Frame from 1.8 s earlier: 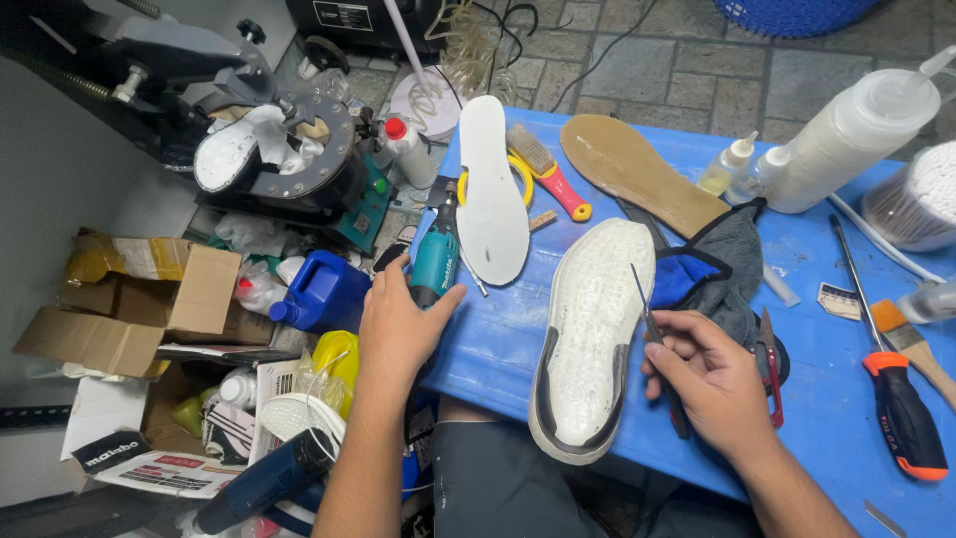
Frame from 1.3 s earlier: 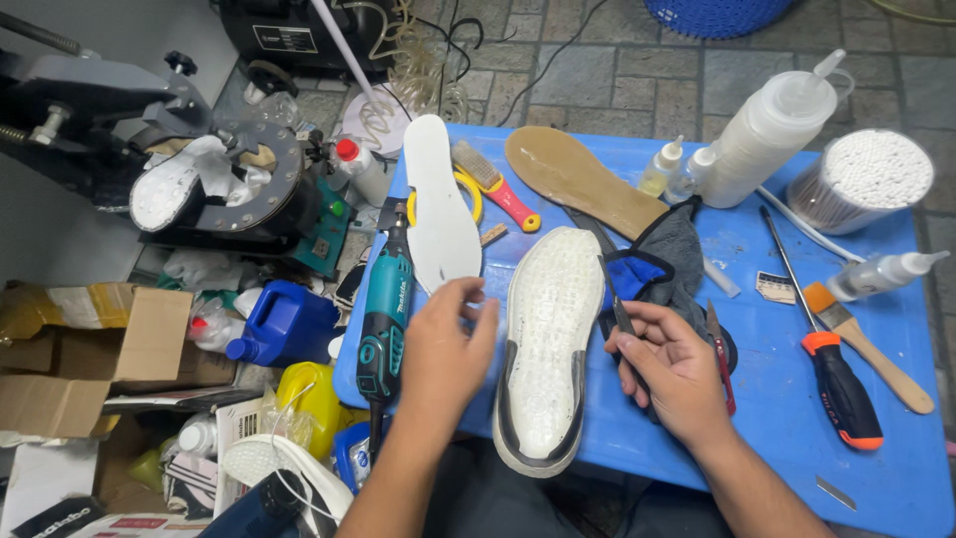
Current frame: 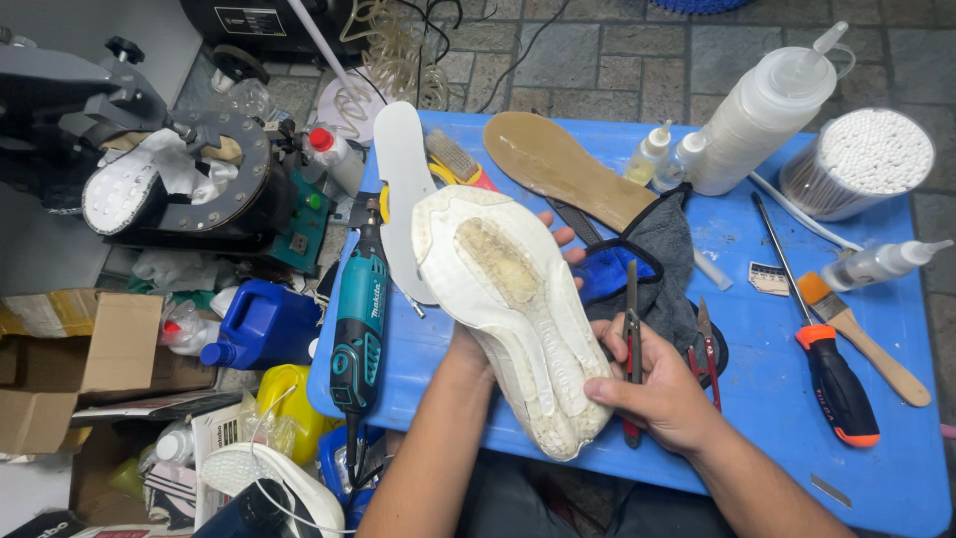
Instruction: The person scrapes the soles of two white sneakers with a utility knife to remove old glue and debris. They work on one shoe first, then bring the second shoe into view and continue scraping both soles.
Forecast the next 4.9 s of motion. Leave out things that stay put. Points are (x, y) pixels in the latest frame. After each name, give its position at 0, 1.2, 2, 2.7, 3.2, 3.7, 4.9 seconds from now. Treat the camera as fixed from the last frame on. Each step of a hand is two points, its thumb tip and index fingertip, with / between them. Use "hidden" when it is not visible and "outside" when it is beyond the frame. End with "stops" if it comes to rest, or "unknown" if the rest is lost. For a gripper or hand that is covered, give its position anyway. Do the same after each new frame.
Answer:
white sneaker sole: (512, 317) (560, 298) (557, 351) stops
black and red utility knife: (632, 351) (681, 289) (680, 308) (671, 331) (673, 333) stops
left hand: (486, 234)/(546, 215) (529, 257)/(564, 190) (568, 280)/(607, 228) (570, 270)/(583, 227) (569, 270)/(584, 226) (568, 273)/(583, 227) (572, 272)/(588, 235)
right hand: (596, 385)/(624, 358) (703, 257)/(669, 280) (669, 286)/(642, 273) (659, 305)/(633, 284) (658, 305)/(631, 284) (657, 310)/(628, 291) (660, 318)/(628, 304)

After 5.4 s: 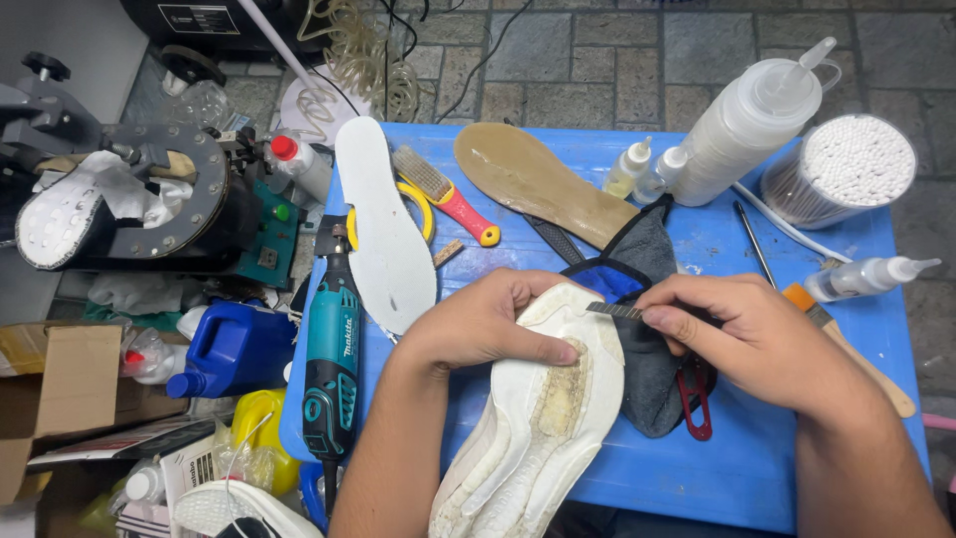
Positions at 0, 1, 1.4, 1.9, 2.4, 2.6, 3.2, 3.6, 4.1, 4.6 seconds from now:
white sneaker sole: (538, 418) (543, 444) (544, 445) (540, 445) (541, 446) (540, 445) (539, 442) stops
black and red utility knife: (680, 320) (675, 352) (671, 353) (675, 350) (671, 353) (670, 352) (674, 351) (672, 351) (668, 351) (664, 357)
left hand: (572, 364)/(599, 316) (565, 407)/(609, 357) (564, 405)/(607, 356) (559, 403)/(604, 352) (560, 404)/(606, 355) (559, 404)/(606, 353) (556, 399)/(601, 349) stops
right hand: (658, 320)/(639, 316) (651, 362)/(641, 337) (647, 368)/(637, 346) (650, 364)/(640, 339) (649, 367)/(637, 342) (646, 368)/(636, 343) (654, 367)/(643, 341) (652, 369)/(636, 342) (644, 368)/(634, 343) (643, 372)/(628, 348)

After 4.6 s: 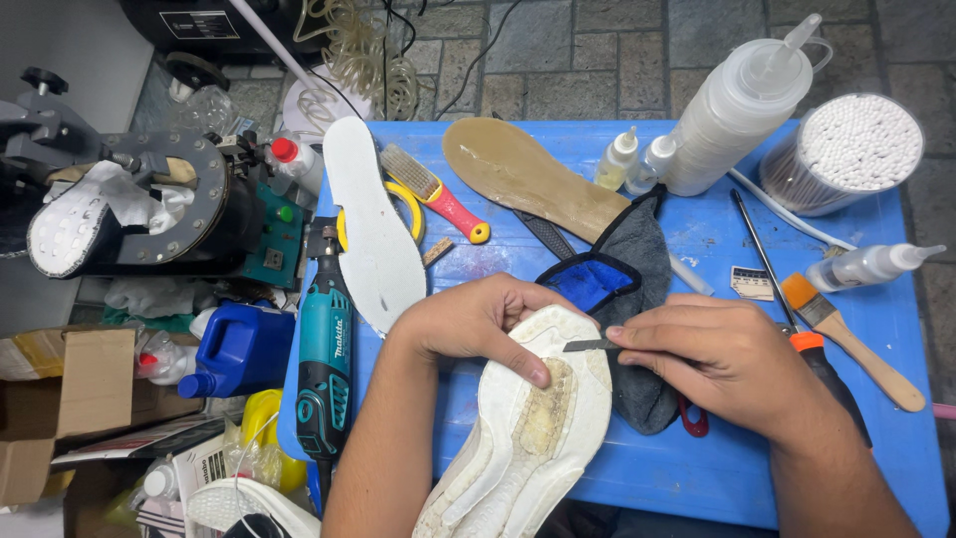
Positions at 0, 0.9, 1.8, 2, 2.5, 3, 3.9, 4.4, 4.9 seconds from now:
left hand: (542, 387)/(591, 334) (539, 374)/(584, 319) (538, 373)/(586, 320) (530, 362)/(576, 308) (530, 363)/(576, 310) (536, 368)/(583, 316) (522, 358)/(569, 310) stops
right hand: (636, 361)/(620, 337) (643, 357)/(632, 332) (634, 364)/(618, 340) (645, 364)/(631, 340) (637, 361)/(626, 336) (627, 354)/(618, 327) (657, 374)/(628, 352) (631, 373)/(619, 350) (628, 369)/(617, 349)

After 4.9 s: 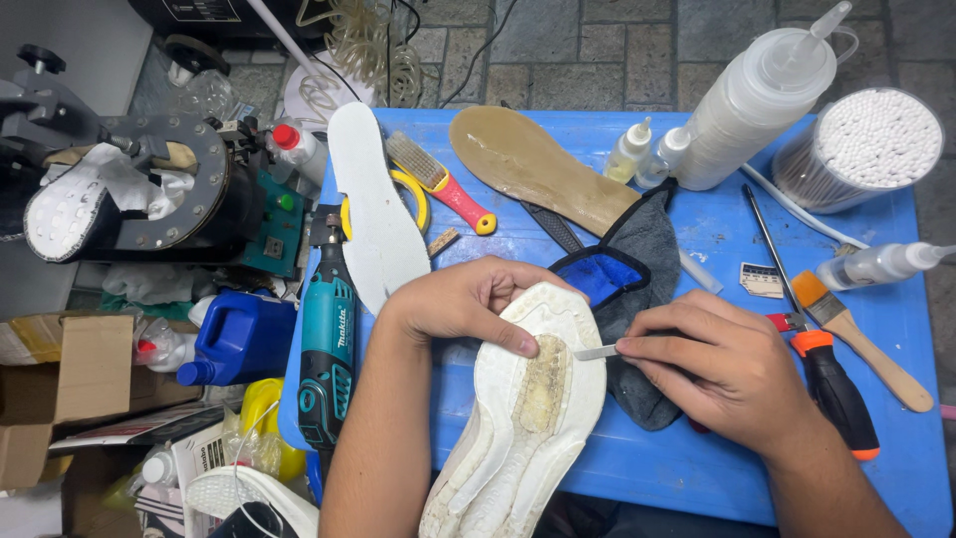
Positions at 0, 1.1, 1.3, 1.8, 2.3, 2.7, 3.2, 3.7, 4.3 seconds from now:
white sneaker sole: (524, 414) (530, 416) (534, 424) (534, 416) (536, 416) (538, 418) (541, 425) (543, 430) (535, 427)
left hand: (532, 357)/(583, 303) (532, 357)/(584, 305) (544, 366)/(595, 314) (537, 357)/(588, 305) (539, 356)/(590, 305) (543, 360)/(592, 308) (550, 369)/(600, 321) (552, 374)/(603, 328) (547, 372)/(598, 331)
right hand: (636, 365)/(626, 345) (645, 355)/(641, 336) (639, 360)/(633, 341) (645, 358)/(641, 339) (644, 354)/(640, 335) (642, 349)/(635, 330) (637, 341)/(630, 323) (640, 337)/(633, 318) (641, 347)/(628, 328)

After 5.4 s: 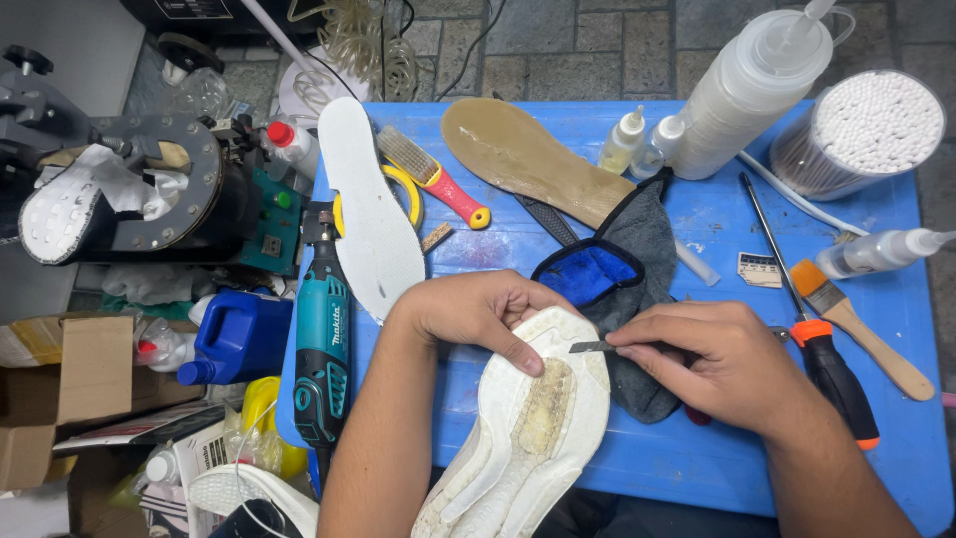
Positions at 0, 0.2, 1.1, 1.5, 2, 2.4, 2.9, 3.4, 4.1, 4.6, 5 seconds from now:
white sneaker sole: (524, 430) (520, 426) (522, 421) (515, 419) (520, 416) (533, 397) (509, 381) (522, 367) (540, 323) (543, 309) (554, 335)
black and red utility knife: (672, 341) (681, 345) (676, 334) (677, 337) (698, 268) (721, 255) (688, 241) (662, 249) (675, 230) (678, 230) (680, 283)
left hand: (537, 376)/(590, 336) (529, 366)/(580, 326) (532, 362)/(581, 322) (522, 357)/(572, 317) (526, 353)/(576, 311) (536, 318)/(581, 254) (553, 261)/(561, 244) (550, 243)/(549, 246) (492, 227)/(538, 190) (483, 223)/(534, 130) (520, 230)/(562, 145)
right hand: (632, 355)/(619, 339) (640, 362)/(624, 349) (619, 352)/(618, 337) (634, 348)/(634, 328) (688, 269)/(680, 228) (706, 270)/(710, 220) (699, 273)/(697, 221) (690, 276)/(675, 238) (691, 296)/(687, 217) (696, 298)/(689, 218) (690, 283)/(680, 271)

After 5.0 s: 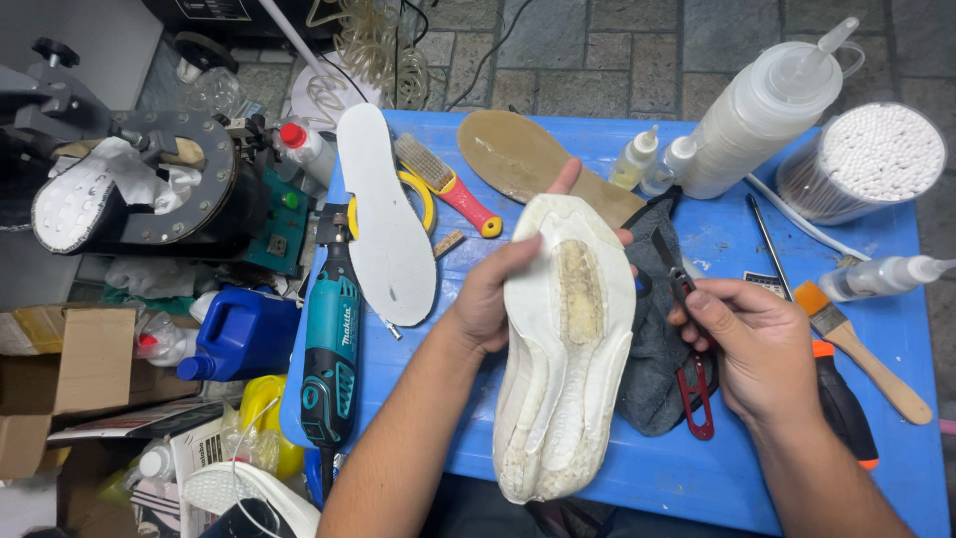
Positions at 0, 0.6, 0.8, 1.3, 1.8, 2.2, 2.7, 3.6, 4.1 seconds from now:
white sneaker sole: (563, 347) (588, 360) (600, 330) (582, 285) (567, 287) (576, 286) (544, 266) stops
black and red utility knife: (687, 299) (714, 268) (736, 253) (729, 278) (728, 296) (744, 272) (719, 319) (717, 331) (711, 329)
left hand: (536, 241)/(578, 158) (604, 276)/(625, 247) (639, 275)/(663, 217) (649, 348)/(654, 279) (639, 346)/(663, 292) (652, 362)/(684, 310) (621, 316)/(632, 271) (631, 311)/(643, 268) (630, 312)/(642, 269)
right hand: (697, 299)/(687, 287) (724, 285)/(711, 267) (738, 274)/(732, 254) (730, 294)/(721, 266) (736, 307)/(724, 278) (747, 280)/(743, 254) (722, 332)/(705, 296) (705, 337)/(700, 306) (697, 330)/(694, 300)

